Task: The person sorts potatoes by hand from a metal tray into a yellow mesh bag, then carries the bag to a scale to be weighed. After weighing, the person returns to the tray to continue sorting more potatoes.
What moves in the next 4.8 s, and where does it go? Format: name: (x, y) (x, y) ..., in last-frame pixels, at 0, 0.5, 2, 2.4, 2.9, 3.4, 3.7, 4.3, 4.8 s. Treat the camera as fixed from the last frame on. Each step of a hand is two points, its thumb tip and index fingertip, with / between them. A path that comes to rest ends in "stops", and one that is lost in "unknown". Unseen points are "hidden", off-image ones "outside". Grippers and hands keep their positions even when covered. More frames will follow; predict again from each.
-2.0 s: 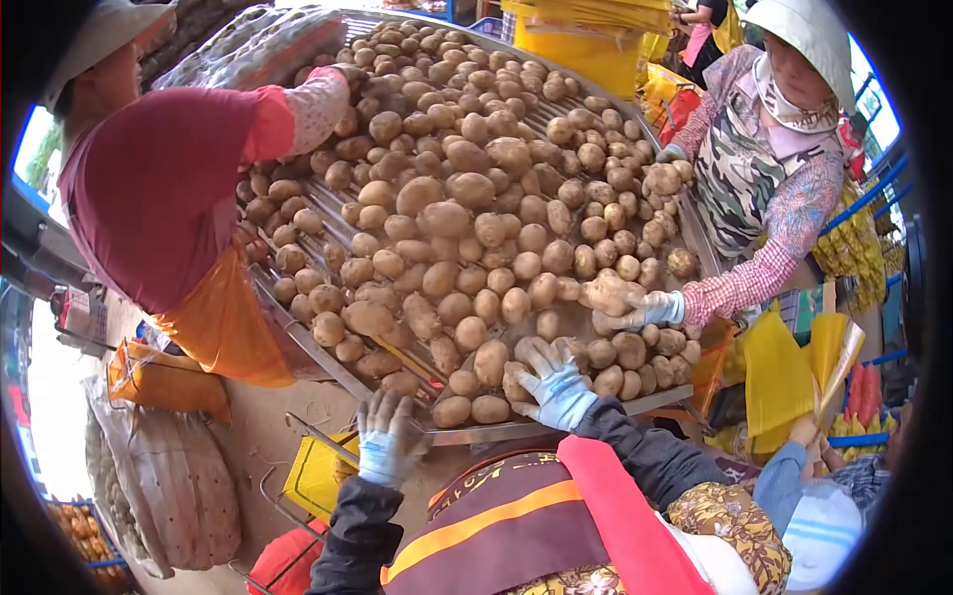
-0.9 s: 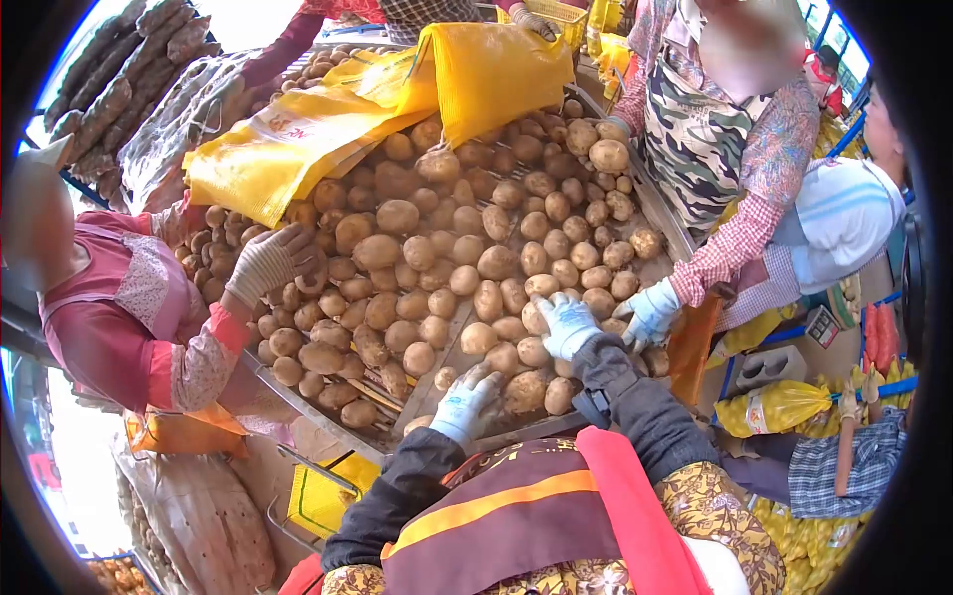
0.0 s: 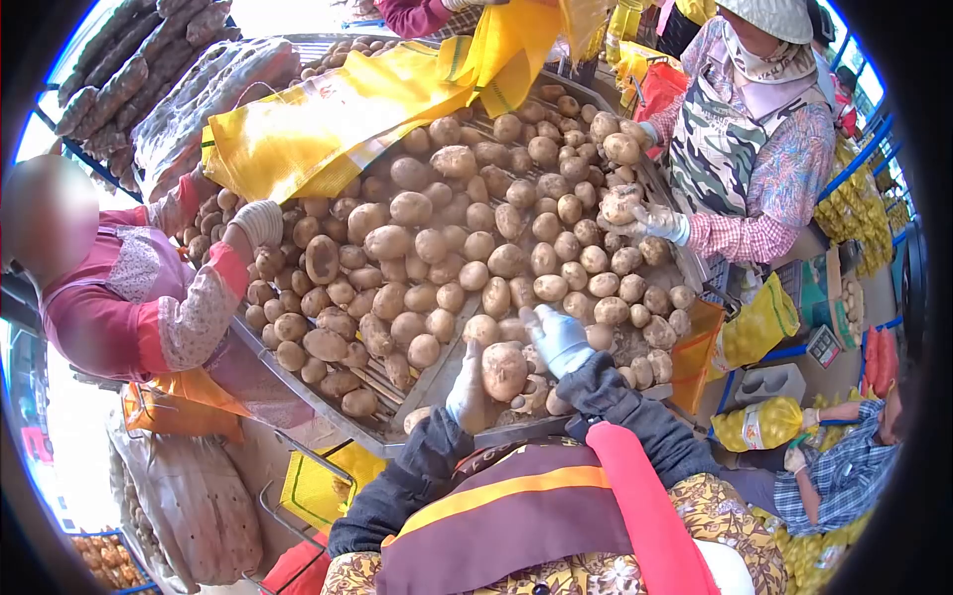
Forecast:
large round potato: (503, 370) (496, 386) (452, 414) (311, 482) hidden hidden hidden hidden hidden
left hand: (467, 337)/(519, 345) (460, 354)/(509, 363) (422, 394)/(455, 384) (288, 476)/(300, 466) (299, 487)/(295, 488) (428, 420)/(411, 383) unknown
right hand: (516, 320)/(530, 324) (493, 388)/(490, 370) (471, 362)/(470, 347) (528, 312)/(527, 302) (477, 303)/(476, 286) (470, 408)/(458, 379) (532, 403)/(529, 377) (502, 333)/(496, 290) (471, 344)/(469, 336)

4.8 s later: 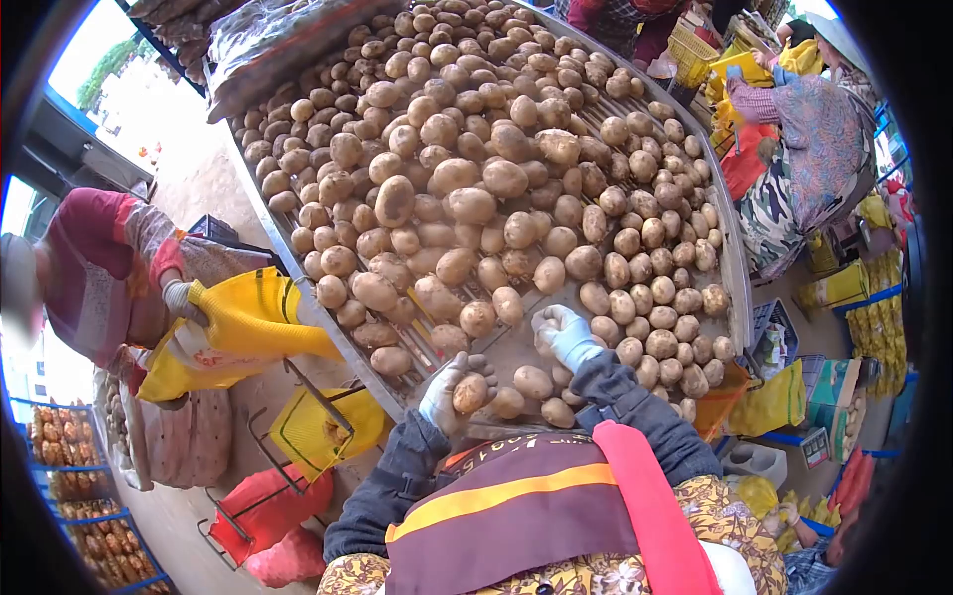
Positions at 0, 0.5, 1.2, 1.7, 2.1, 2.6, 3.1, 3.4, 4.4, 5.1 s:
yellow mesh bag: (331, 427) (331, 427) (331, 427) (331, 427) (331, 427) (331, 427) (331, 427) (331, 427) (335, 426) (358, 427)
oval potato: (471, 393) (484, 426) (456, 403) (437, 422) (336, 477) (476, 392) (429, 445) (356, 430) hidden hidden
smooth oval potato: (545, 339) (496, 399) (446, 362) (403, 389) (284, 457) (406, 365) (445, 391) (445, 391) hidden hidden
left hand: (455, 351)/(482, 360) (461, 371)/(509, 384) (410, 349)/(464, 355) (357, 384)/(407, 379) (262, 462)/(286, 449) (362, 376)/(385, 360) (339, 438)/(364, 429) (290, 450)/(300, 444) (314, 480)/(318, 482) (330, 457)/(347, 460)
right hand: (533, 326)/(532, 318) (471, 358)/(462, 361) (534, 336)/(534, 312) (507, 357)/(510, 334) (491, 359)/(493, 344) (489, 358)/(492, 343) (488, 363)/(490, 350) (482, 359)/(484, 351) (274, 368)/(276, 366) (264, 347)/(282, 370)

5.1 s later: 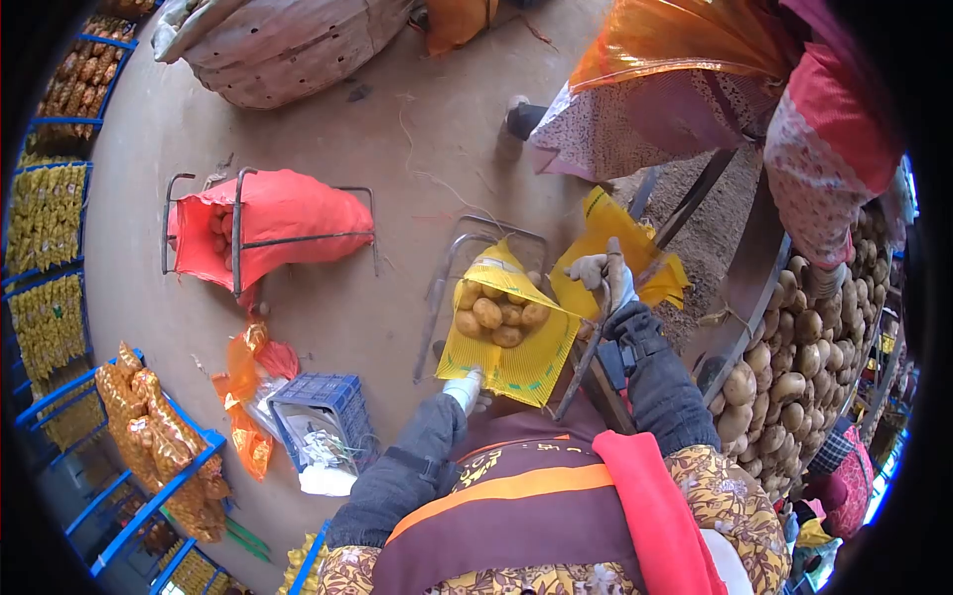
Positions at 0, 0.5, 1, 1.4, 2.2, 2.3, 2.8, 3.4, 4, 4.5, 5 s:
yellow mesh bag: (505, 330) (497, 321) (484, 326) (498, 323) (498, 329) (500, 327) (488, 330) (437, 408) (387, 475) (383, 510) (394, 521)
metal bag stand: (514, 309) (505, 295) (410, 312) (421, 332) (405, 305) (405, 305) (405, 305) (405, 305) hidden hidden hidden
left hand: (478, 361)/(486, 378) (462, 362)/(469, 386) (447, 369)/(453, 391) (455, 382)/(461, 393) (474, 392)/(477, 399) (472, 394)/(474, 401) (444, 391)/(444, 383) (422, 505)/(423, 503) (407, 547)/(403, 547) (404, 556)/(398, 557) (411, 553)/(405, 553)
right hand: (620, 239)/(598, 283) (619, 233)/(620, 263) (381, 243)/(415, 222) (411, 274)/(416, 260) (479, 339)/(477, 282) (498, 313)/(504, 270) (492, 282)/(488, 286) (460, 408)/(457, 419) (340, 503)/(348, 510) (337, 538)/(343, 541) (363, 563)/(366, 564)

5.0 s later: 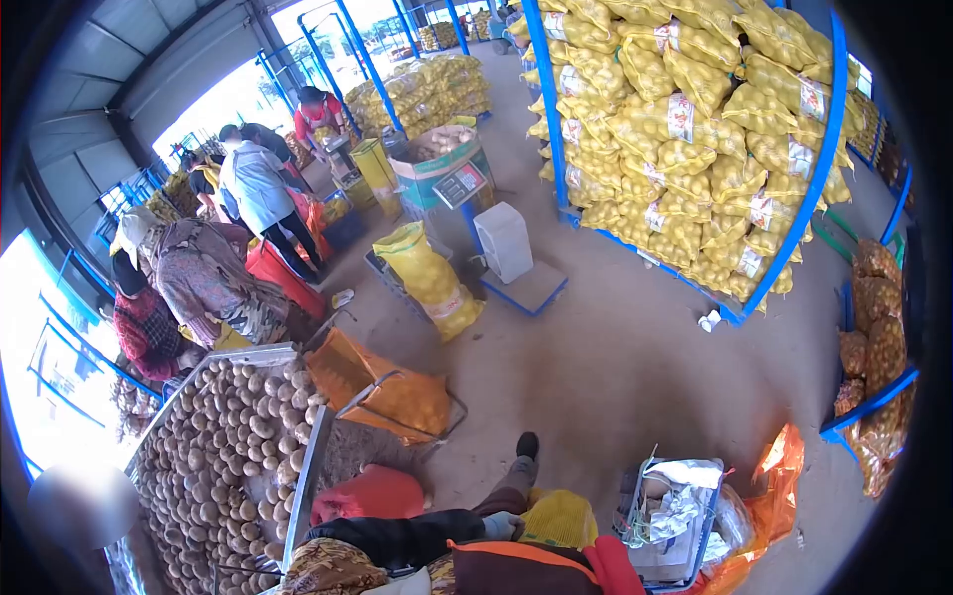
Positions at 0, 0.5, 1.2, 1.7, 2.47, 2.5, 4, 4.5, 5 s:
yellow mesh bag: (558, 521) (559, 382) (529, 232) (507, 204) (502, 191) (502, 190) (486, 197) stops
left hand: (513, 532)/(521, 535) (522, 403)/(523, 403) (504, 244)/(507, 239) (492, 218)/(496, 212) (474, 199)/(474, 193) (474, 199)/(474, 193) (427, 271)/(422, 284) (529, 333)/(531, 351) (526, 471)/(526, 481)
right hand: (595, 525)/(586, 528) (599, 392)/(592, 396) (566, 233)/(561, 233) (543, 197)/(539, 198) (519, 181)/(516, 182) (519, 180)/(516, 182) (546, 195)/(547, 200) (580, 250)/(581, 254) (488, 299)/(491, 301)

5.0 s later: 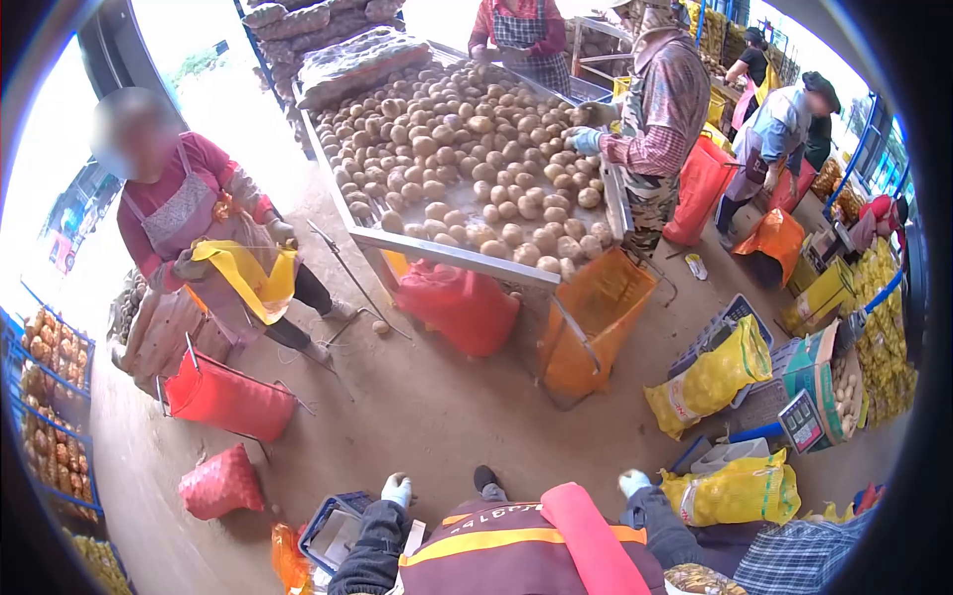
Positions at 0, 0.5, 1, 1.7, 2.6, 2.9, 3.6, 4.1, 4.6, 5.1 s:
large golden potato: hidden hidden hidden hidden (447, 138) (447, 138) (447, 138) (453, 192) (447, 192) (441, 193)
left hand: (408, 480)/(405, 475) (388, 484)/(388, 482) (365, 376)/(362, 375) (389, 170)/(389, 160) (447, 127)/(444, 127) (445, 157)/(452, 147) (429, 192)/(439, 168) (425, 145)/(447, 150) stops
right hand: (619, 481)/(620, 482) (527, 311)/(538, 293) (496, 183)/(506, 165) (462, 169)/(467, 162) (448, 121)/(459, 121) (460, 151)/(469, 140) (470, 178)/(472, 158) (451, 142)/(450, 153) (399, 169)/(395, 155) (440, 137)/(448, 135)

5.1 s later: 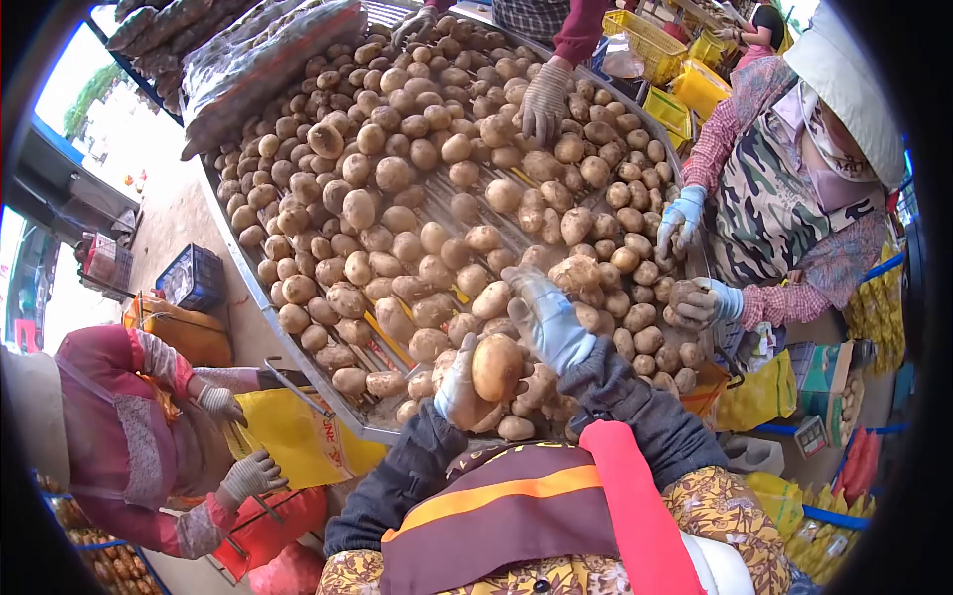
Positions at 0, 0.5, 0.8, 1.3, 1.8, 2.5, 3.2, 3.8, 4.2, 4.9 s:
large golden potato: (496, 367) (509, 383) (503, 386) (492, 378) (495, 374) (518, 386) (502, 369) (509, 370) (496, 384) (500, 391)
left hand: (465, 332)/(514, 339) (484, 343)/(526, 355) (479, 342)/(518, 352) (470, 342)/(503, 340) (471, 347)/(509, 346) (500, 353)/(515, 342) (511, 368)/(499, 333) (487, 361)/(493, 345) (475, 361)/(506, 356) (483, 382)/(519, 381)
right hand: (501, 310)/(503, 280) (523, 313)/(519, 298) (496, 350)/(493, 331) (501, 392)/(489, 345) (507, 375)/(502, 318) (515, 336)/(509, 330) (518, 356)/(507, 334) (528, 354)/(514, 341) (524, 351)/(516, 357) (524, 390)/(514, 360)

